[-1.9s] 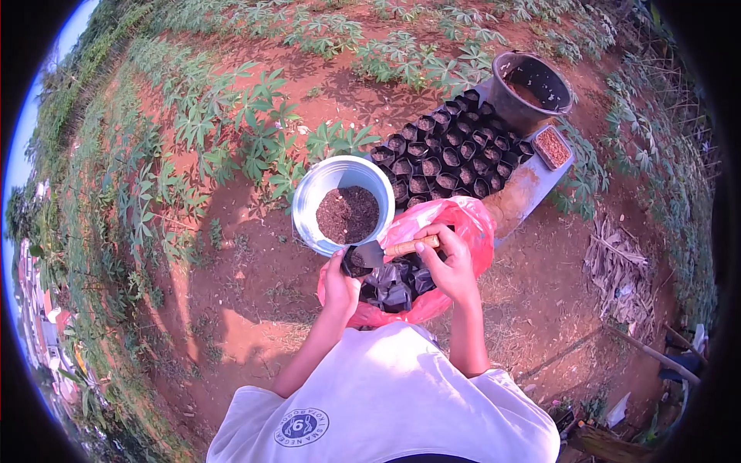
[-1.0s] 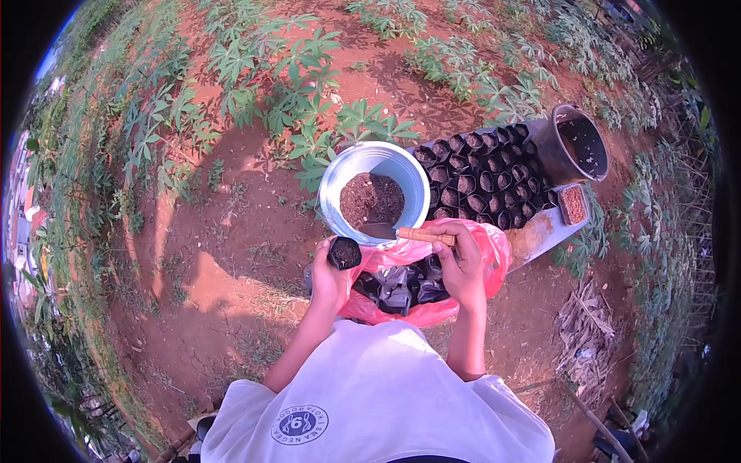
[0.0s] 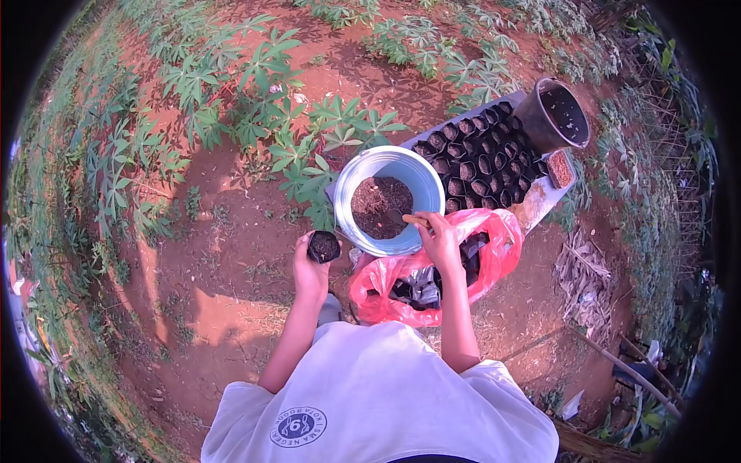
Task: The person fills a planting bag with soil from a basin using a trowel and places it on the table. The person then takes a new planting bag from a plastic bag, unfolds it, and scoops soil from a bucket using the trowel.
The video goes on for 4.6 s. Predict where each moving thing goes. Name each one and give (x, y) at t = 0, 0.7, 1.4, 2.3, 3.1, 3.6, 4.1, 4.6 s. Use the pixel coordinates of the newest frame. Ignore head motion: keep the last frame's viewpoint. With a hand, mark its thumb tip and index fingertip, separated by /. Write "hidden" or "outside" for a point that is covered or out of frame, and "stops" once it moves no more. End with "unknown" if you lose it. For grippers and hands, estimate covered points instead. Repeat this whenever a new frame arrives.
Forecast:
small trowel with wooden handle: (405, 218) (388, 217) (386, 220) (398, 232) (437, 231) (451, 244) (423, 247) (386, 240)
black planting bag with soil: (323, 247) (296, 232) (296, 229) (312, 243) (367, 255) (381, 255) (365, 248) (344, 243)
left hand: (302, 238)/(318, 234) (276, 221)/(294, 219) (279, 217)/(293, 215) (294, 233)/(313, 230) (350, 248)/(370, 239) (362, 245)/(380, 241) (349, 237)/(366, 232) (329, 231)/(345, 228)
right hand: (419, 225)/(420, 214) (401, 220)/(403, 213) (401, 224)/(402, 217) (421, 233)/(419, 229) (463, 235)/(459, 232) (487, 243)/(482, 239) (452, 244)/(449, 237) (413, 242)/(411, 232)

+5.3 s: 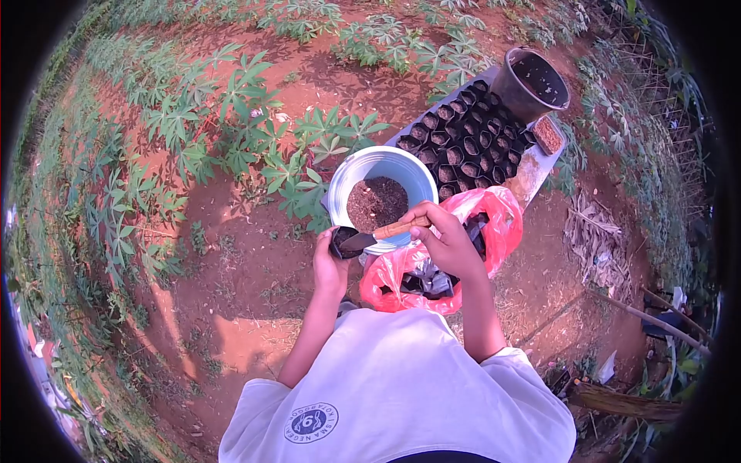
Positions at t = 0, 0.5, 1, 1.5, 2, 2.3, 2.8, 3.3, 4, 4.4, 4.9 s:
small trowel with wooden handle: (383, 233) (405, 207) (387, 217) (387, 224) (388, 224) (383, 225) (385, 220) (387, 225) (399, 233) (400, 232) (407, 223)
black planting bag with soil: (344, 243) (335, 251) (328, 268) (328, 271) (328, 261) (317, 253) (301, 242) (300, 240) (316, 243) (330, 248) (328, 247)
left hand: (323, 233)/(339, 227) (314, 244)/(329, 239) (309, 263)/(320, 256) (309, 266)/(322, 260) (309, 255)/(328, 247) (298, 249)/(318, 239) (283, 235)/(305, 229) (283, 234)/(304, 228) (299, 236)/(321, 230) (312, 241)/(334, 233) (310, 237)/(329, 233)
right hand: (412, 232)/(407, 221) (426, 209)/(425, 198) (402, 218)/(399, 210) (408, 222)/(407, 215) (412, 218)/(411, 214) (407, 225)/(405, 219) (403, 219)/(400, 214) (409, 225)/(404, 220) (423, 234)/(419, 229) (428, 232)/(423, 226) (436, 225)/(433, 219)

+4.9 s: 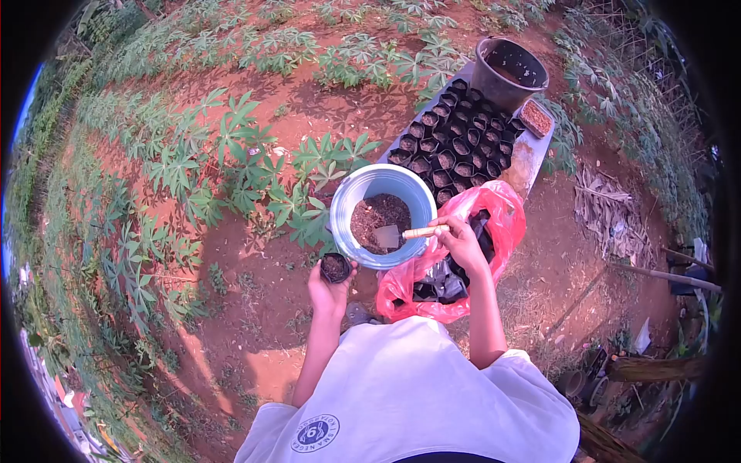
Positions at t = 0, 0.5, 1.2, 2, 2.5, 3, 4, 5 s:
small trowel with wooden handle: (409, 234) (373, 260) (388, 247) (409, 250) stops
black planting bag with soil: (336, 269) (334, 268) (345, 278) (400, 279) (443, 303) (476, 305) (525, 215) (514, 183)
left hand: (317, 261)/(335, 255) (311, 262)/(327, 256) (320, 275)/(336, 270) (404, 268)/(420, 258) (455, 292)/(464, 283) (489, 306)/(496, 293) (547, 208)/(544, 206) (528, 171)/(523, 171)
right hand: (435, 230)/(431, 225) (400, 262)/(396, 253) (421, 257)/(416, 244) (470, 261)/(462, 236) (488, 306)/(473, 272) (522, 317)/(512, 296) (564, 214)/(553, 192) (547, 167)/(531, 157)

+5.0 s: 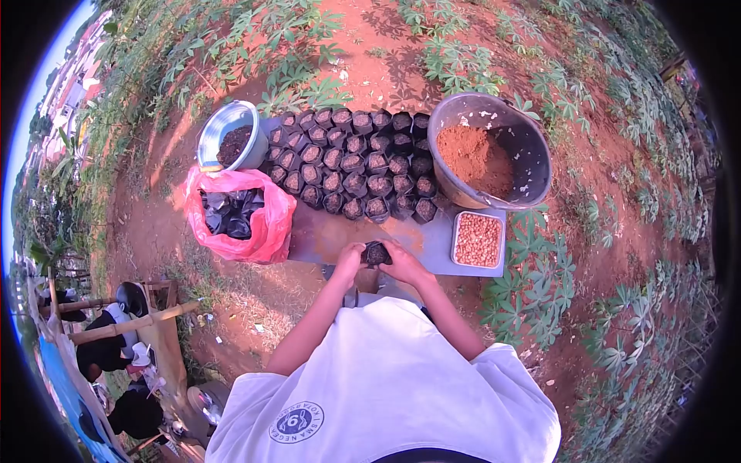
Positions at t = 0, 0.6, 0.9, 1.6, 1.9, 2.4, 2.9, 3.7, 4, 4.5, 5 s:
black planting bag with soil: (375, 253) (348, 241) (342, 240) (318, 223) (318, 223) (318, 223) (318, 223) hidden hidden hidden hidden
left hand: (361, 245)/(366, 244) (331, 233)/(338, 235) (322, 231)/(328, 234) (271, 220)/(264, 203) (263, 215)/(255, 200) (255, 216)/(251, 197) (255, 213)/(253, 196) (231, 210)/(231, 203) (236, 227)/(235, 219) (232, 231)/(229, 224) (228, 226)/(229, 219)
right hand: (379, 268)/(379, 241) (347, 255)/(348, 232) (343, 251)/(343, 226) (329, 247)/(335, 229) (308, 242)/(319, 225) (292, 235)/(304, 229) (298, 221)/(304, 215) (275, 232)/(272, 221) (236, 213)/(231, 202) (240, 210)/(231, 191) (249, 213)/(246, 203)

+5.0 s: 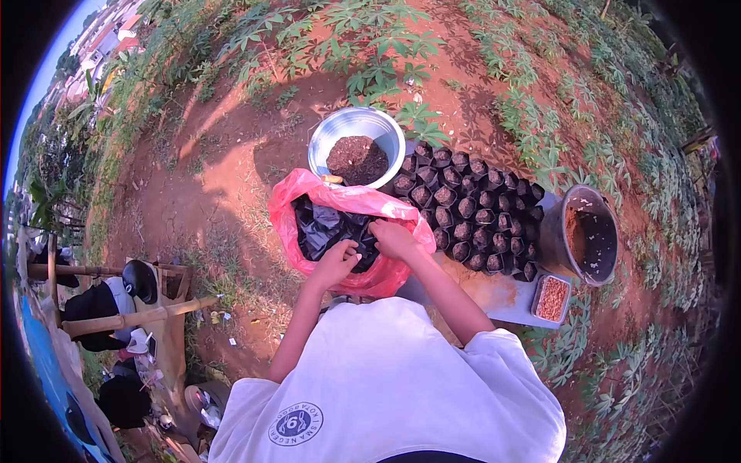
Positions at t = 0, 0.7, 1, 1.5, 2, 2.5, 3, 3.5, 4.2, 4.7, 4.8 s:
empty folded black planting bag: hidden (372, 234) (372, 234) (386, 234) (396, 228) (384, 207) (372, 205) (379, 213) (383, 221) stops
left hand: (359, 257)/(356, 247) (357, 234)/(362, 223) (366, 234)/(363, 223) (380, 247)/(374, 244) (384, 247)/(377, 246) (370, 235)/(367, 231) (356, 230)/(353, 226) (353, 227)/(350, 225) stops
right hand: (378, 245)/(374, 232) (388, 252)/(390, 238) (381, 260)/(387, 242) (388, 252)/(401, 249) (411, 242)/(421, 240) (405, 223)/(410, 217) (405, 225)/(401, 210) (417, 215)/(415, 192) (422, 213)/(426, 210) (430, 225)/(429, 216) (426, 227)/(427, 215)

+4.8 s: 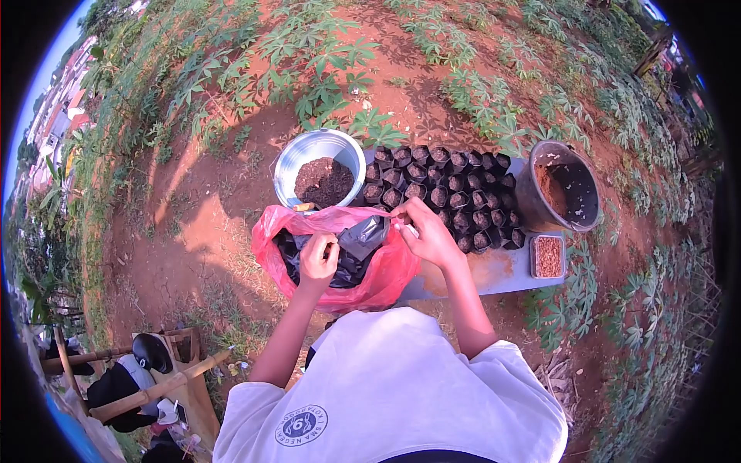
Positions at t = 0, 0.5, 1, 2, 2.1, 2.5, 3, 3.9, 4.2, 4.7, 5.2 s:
empty folded black planting bag: (365, 236) (372, 231) (374, 241) (376, 239) (377, 236) (377, 237) (369, 243) (387, 246) (392, 247) (404, 244) (412, 245)
left hand: (335, 243)/(333, 241) (338, 237)/(345, 241) (345, 238)/(347, 243) (352, 254)/(347, 254) (352, 253)/(347, 251) (353, 251)/(345, 253) (352, 260)/(344, 260) (362, 241)/(365, 238) (375, 250)/(370, 251) (393, 265)/(385, 259) (394, 259)/(387, 258)
right hand: (402, 228)/(399, 216) (405, 226)/(408, 222) (408, 229)/(412, 227) (407, 237)/(413, 236) (408, 235)/(415, 235) (405, 231)/(408, 235) (394, 243)/(399, 242) (420, 244)/(424, 242) (426, 246)/(426, 241) (425, 243)/(426, 251) (434, 243)/(438, 247)

